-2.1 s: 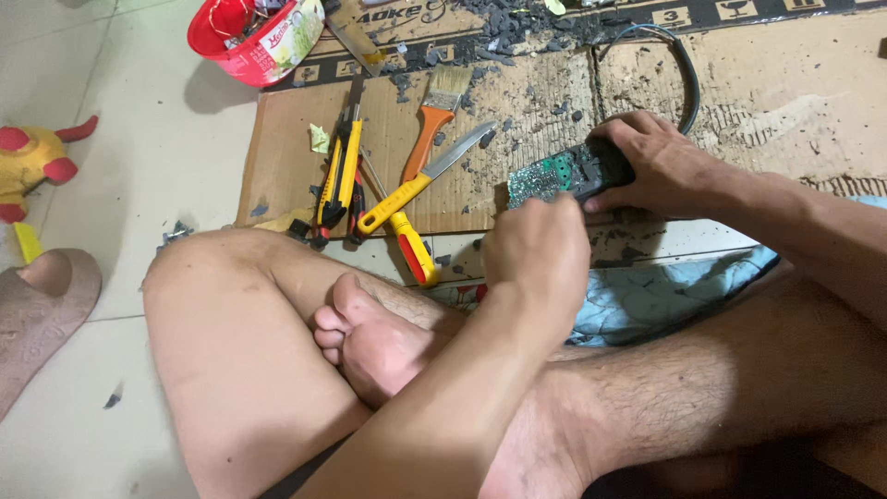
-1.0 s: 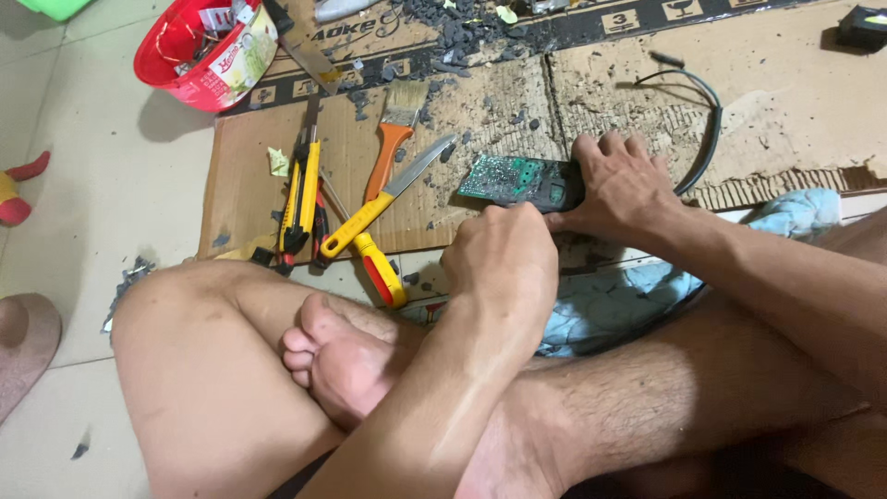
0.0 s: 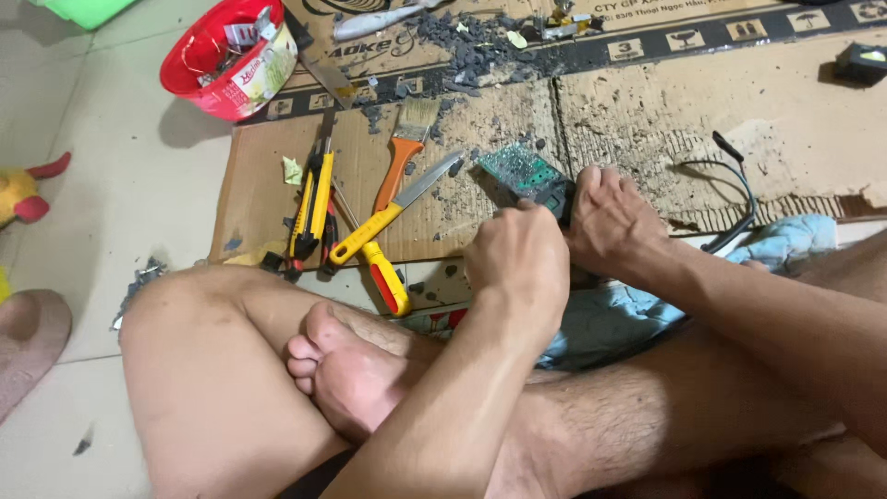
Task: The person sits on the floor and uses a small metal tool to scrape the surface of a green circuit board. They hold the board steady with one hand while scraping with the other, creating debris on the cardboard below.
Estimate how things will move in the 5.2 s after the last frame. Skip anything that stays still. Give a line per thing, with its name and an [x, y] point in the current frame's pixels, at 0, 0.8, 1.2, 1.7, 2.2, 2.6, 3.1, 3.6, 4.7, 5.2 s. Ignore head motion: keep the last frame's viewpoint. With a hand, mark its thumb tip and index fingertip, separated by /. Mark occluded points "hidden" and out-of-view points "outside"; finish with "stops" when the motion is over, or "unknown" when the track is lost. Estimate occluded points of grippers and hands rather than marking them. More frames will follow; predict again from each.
left hand: [529, 226]/[517, 220] [532, 204]/[507, 190] [552, 250]/[525, 236] [525, 225]/[527, 233] [511, 233]/[514, 233] [512, 223]/[516, 234] [532, 229]/[514, 212] [538, 226]/[520, 203] [514, 251]/[518, 229] [518, 244]/[520, 223]
right hand: [545, 243]/[587, 202] [534, 231]/[582, 195] [533, 232]/[585, 195] [537, 236]/[583, 195] [529, 231]/[586, 196] [532, 229]/[586, 198] [543, 242]/[588, 203] [536, 236]/[589, 195] [541, 242]/[566, 185] [542, 239]/[568, 181]

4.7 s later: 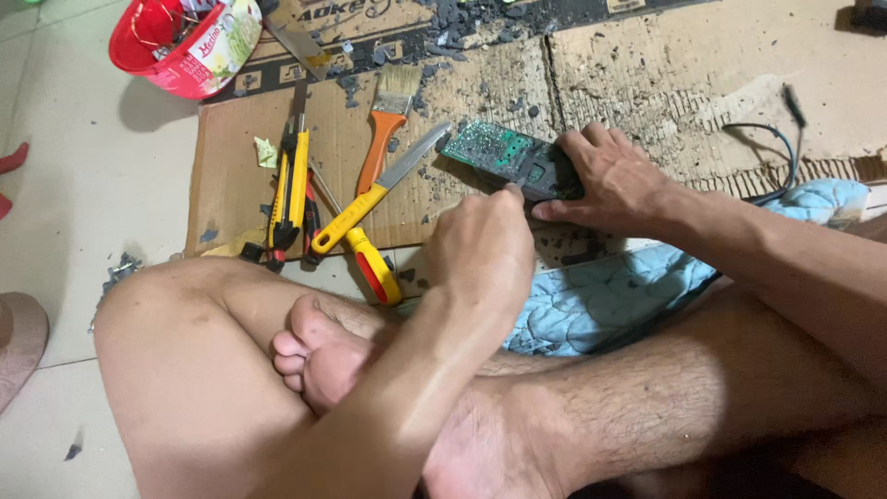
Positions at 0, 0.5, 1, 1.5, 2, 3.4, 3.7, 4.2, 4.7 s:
amber-handled screwdriver: [521, 182] [511, 197] [520, 178] hidden hidden hidden hidden hidden hidden
left hand: [508, 232]/[513, 206] [513, 224]/[515, 199] [500, 225]/[511, 199] [533, 214]/[537, 179] [535, 209]/[539, 186] [511, 196]/[509, 179] [506, 188]/[504, 172] [511, 205]/[500, 183] [514, 218]/[508, 207]

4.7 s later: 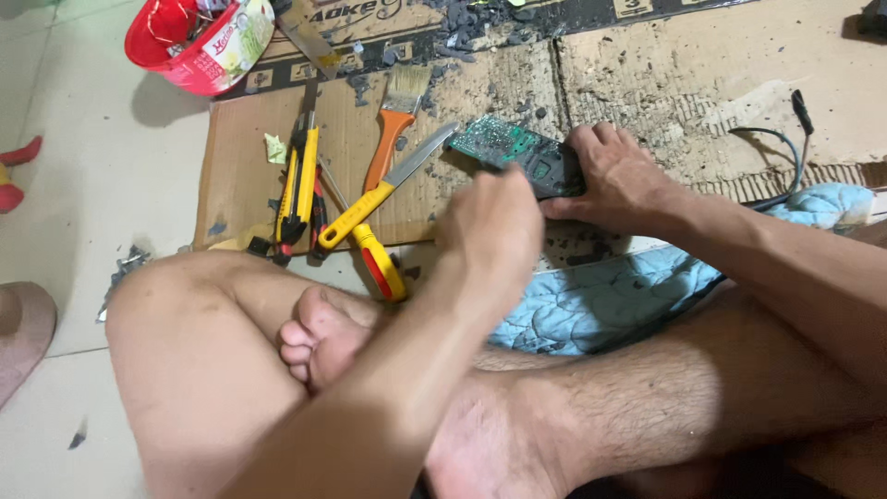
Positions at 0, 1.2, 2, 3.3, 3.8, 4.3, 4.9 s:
green circuit board in black potting with cable: [517, 155] [514, 177] [516, 176] [536, 145] [523, 182] [524, 186] [541, 167]
yellow-handled knife: [385, 187] [385, 187] [385, 187] [406, 165] [405, 184] [429, 177] [408, 184]
left hand: [520, 215]/[515, 205] [464, 252]/[470, 239] [462, 225]/[471, 197] [412, 206]/[415, 201] [426, 193]/[427, 180] [475, 154]/[461, 166] [453, 159]/[438, 169]
right hand: [543, 215]/[572, 156] [523, 213]/[558, 158] [523, 212]/[563, 163] [548, 177]/[569, 123] [531, 206]/[522, 144] [545, 214]/[523, 159] [541, 272]/[513, 182]

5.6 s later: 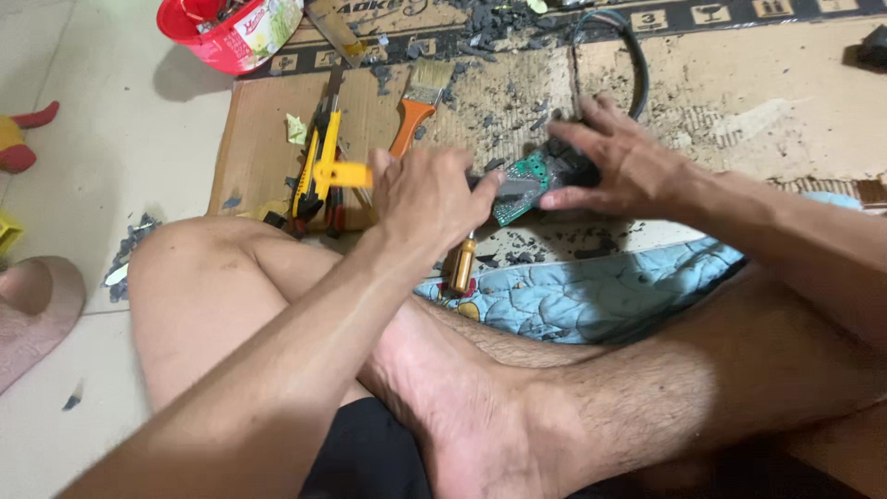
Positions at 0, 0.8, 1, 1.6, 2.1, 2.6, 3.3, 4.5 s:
green circuit board in black potting with cable: [543, 177] [550, 167] [548, 166] [541, 162] [540, 162] [546, 155] [553, 147] [542, 168]
yellow-handled knife: [427, 180] [429, 177] [422, 173] [414, 187] [413, 192] [411, 206] [425, 208] [397, 195]
left hand: [492, 177]/[470, 179] [510, 186]/[468, 193] [508, 185]/[465, 188] [508, 186]/[468, 202] [487, 195]/[475, 191] [478, 178]/[478, 178] [484, 186]/[496, 169] [498, 192]/[469, 196]
right hand: [534, 209]/[546, 122] [549, 201]/[596, 94] [546, 199]/[598, 94] [539, 194]/[604, 90] [534, 198]/[599, 99] [531, 204]/[532, 190] [532, 200]/[540, 191] [540, 199]/[571, 125]

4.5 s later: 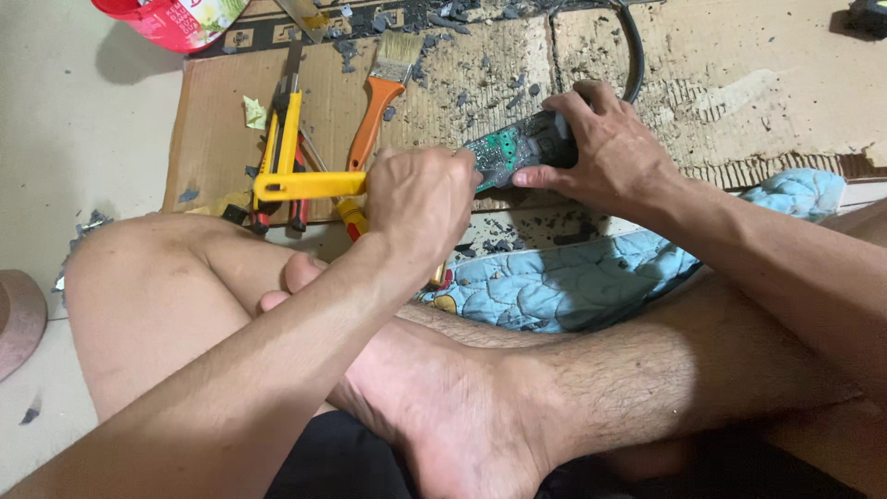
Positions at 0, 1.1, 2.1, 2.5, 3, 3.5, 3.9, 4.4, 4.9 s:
yellow-handled knife: [364, 183] [375, 194] [369, 201] [367, 210] [339, 208] [341, 209] [340, 213] [348, 208] [378, 210]
left hand: [473, 177]/[443, 182] [459, 167]/[459, 178] [455, 183]/[459, 189] [445, 187]/[453, 191] [451, 165]/[432, 178] [442, 174]/[432, 183] [441, 174]/[427, 186] [450, 160]/[431, 171] [477, 160]/[456, 179]
right hand: [516, 183]/[549, 103] [513, 176]/[546, 105] [515, 179]/[547, 103] [511, 175]/[548, 106] [521, 174]/[553, 99] [513, 167]/[555, 103] [512, 171]/[549, 104] [508, 172]/[589, 115] [513, 205]/[577, 163]

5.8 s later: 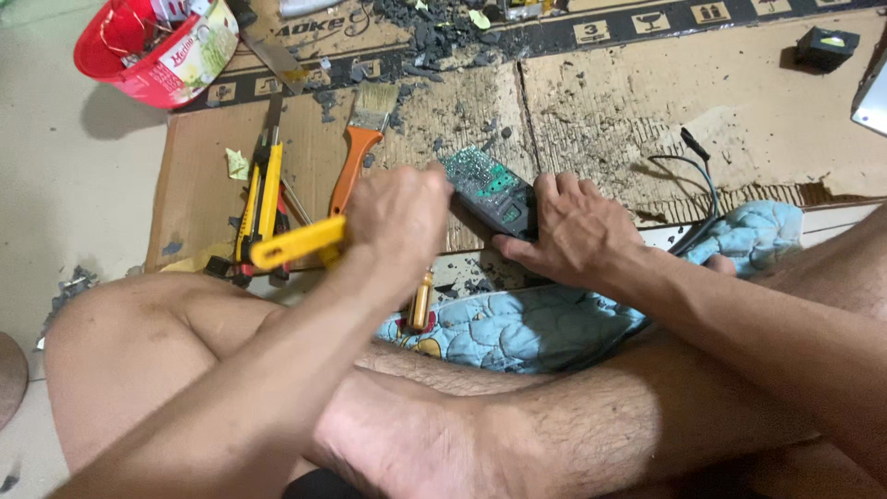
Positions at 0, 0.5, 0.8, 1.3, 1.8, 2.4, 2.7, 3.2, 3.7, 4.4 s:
yellow-handled knife: [349, 227] [353, 227] [365, 219] [354, 234] [370, 231] [354, 194] [391, 193] [387, 215] [351, 211] [291, 226]
left hand: [430, 202]/[423, 199] [442, 183]/[431, 197] [442, 189]/[441, 210] [440, 189]/[428, 199] [451, 195]/[451, 219] [439, 187]/[433, 195] [464, 174]/[458, 188] [458, 202]/[463, 202] [428, 195]/[422, 185] [358, 193]/[359, 203]

